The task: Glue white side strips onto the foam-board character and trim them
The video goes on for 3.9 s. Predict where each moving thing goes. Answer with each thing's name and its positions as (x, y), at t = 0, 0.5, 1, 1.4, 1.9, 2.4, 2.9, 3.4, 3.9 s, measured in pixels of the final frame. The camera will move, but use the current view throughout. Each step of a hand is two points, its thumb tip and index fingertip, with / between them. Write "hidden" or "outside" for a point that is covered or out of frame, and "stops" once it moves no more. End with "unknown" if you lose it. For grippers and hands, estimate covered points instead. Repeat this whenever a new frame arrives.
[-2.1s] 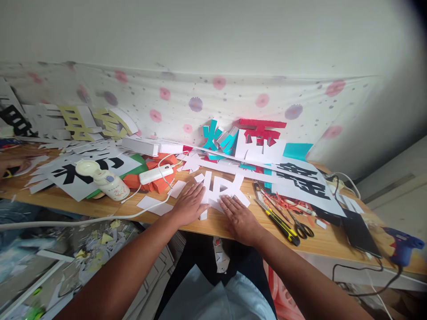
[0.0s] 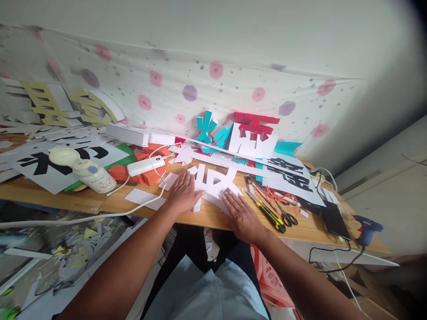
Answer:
left hand: (202, 191)/(192, 176) (203, 190)/(192, 175) (202, 190)/(191, 176) (202, 189)/(192, 175) (204, 195)/(199, 179) stops
right hand: (231, 218)/(222, 197) (233, 219)/(224, 198) (248, 227)/(238, 214) (247, 257)/(246, 262) (254, 222)/(248, 219) (244, 203)/(236, 202) (242, 202)/(238, 202) (244, 201)/(238, 202) (248, 202)/(244, 201)

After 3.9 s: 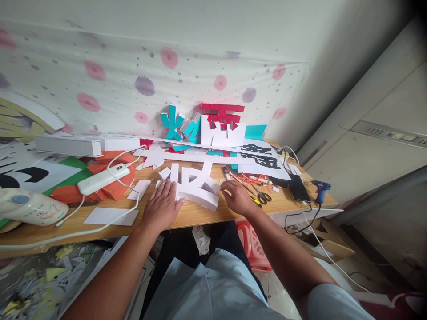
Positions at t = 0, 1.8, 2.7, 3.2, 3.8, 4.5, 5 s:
left hand: (181, 199)/(174, 183) (180, 198)/(174, 183) (180, 198)/(173, 182) (180, 198)/(174, 183) (180, 198)/(174, 183) (177, 198)/(179, 183) (170, 188)/(168, 178)
right hand: (225, 193)/(221, 193) (241, 194)/(244, 188) (227, 191)/(234, 189) (218, 192)/(225, 190) (307, 177)/(309, 179) (215, 224)/(216, 208) (213, 232)/(206, 230)

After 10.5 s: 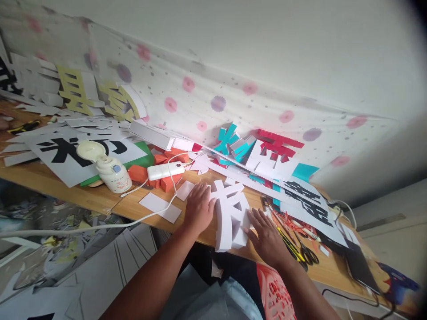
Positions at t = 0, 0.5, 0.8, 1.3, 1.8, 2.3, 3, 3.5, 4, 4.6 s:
white foam-board character: (230, 210) (226, 211) (222, 211) (225, 213) (235, 208) (238, 205) (246, 209) (259, 209) (262, 206) (265, 204)
left hand: (211, 197)/(211, 187) (201, 197)/(212, 188) (203, 194)/(212, 187) (210, 212)/(211, 200) (223, 217)/(227, 209) (230, 235)/(237, 228) (237, 238)/(240, 232) (252, 227)/(252, 222) (254, 209)/(254, 206) (259, 205)/(255, 199)
right hand: (246, 229)/(247, 212) (241, 232)/(240, 217) (245, 238)/(237, 226) (244, 243)/(239, 227) (249, 236)/(245, 221) (253, 235)/(247, 220) (259, 246)/(255, 236) (248, 247)/(245, 243) (262, 234)/(260, 233) (267, 225)/(264, 224)

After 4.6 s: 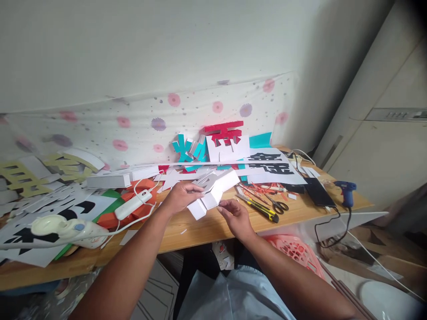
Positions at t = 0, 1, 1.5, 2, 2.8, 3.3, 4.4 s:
white foam-board character: (212, 191) (209, 186) (211, 186) (221, 184) (227, 187) (223, 180) (223, 183)
blue hot glue gun: (346, 189) (346, 189) (346, 189) (346, 189) (346, 189) (346, 189) (296, 179)
left hand: (204, 195)/(205, 191) (199, 188)/(202, 185) (201, 185)/(204, 185) (212, 179)/(214, 179) (221, 182)/(222, 183) (220, 177)/(218, 177) (217, 179)/(219, 180)
right hand: (218, 207)/(220, 207) (216, 201)/(219, 200) (224, 204)/(226, 204) (301, 198)/(303, 197) (230, 213)/(229, 207) (333, 196)/(331, 194) (289, 181)/(292, 189)

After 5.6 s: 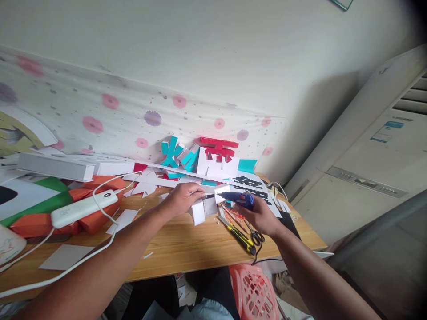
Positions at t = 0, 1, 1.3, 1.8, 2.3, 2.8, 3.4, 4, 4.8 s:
blue hot glue gun: (240, 200) (221, 203) (219, 201) (218, 197) (217, 197) (219, 198) (221, 198) (225, 196) (229, 195)
right hand: (232, 206)/(231, 205) (229, 205)/(228, 204) (226, 204)/(224, 202) (222, 203)/(223, 201) (220, 204)/(222, 202) (221, 205)/(223, 204) (222, 206)/(221, 203) (226, 203)/(227, 203) (231, 203)/(225, 199)

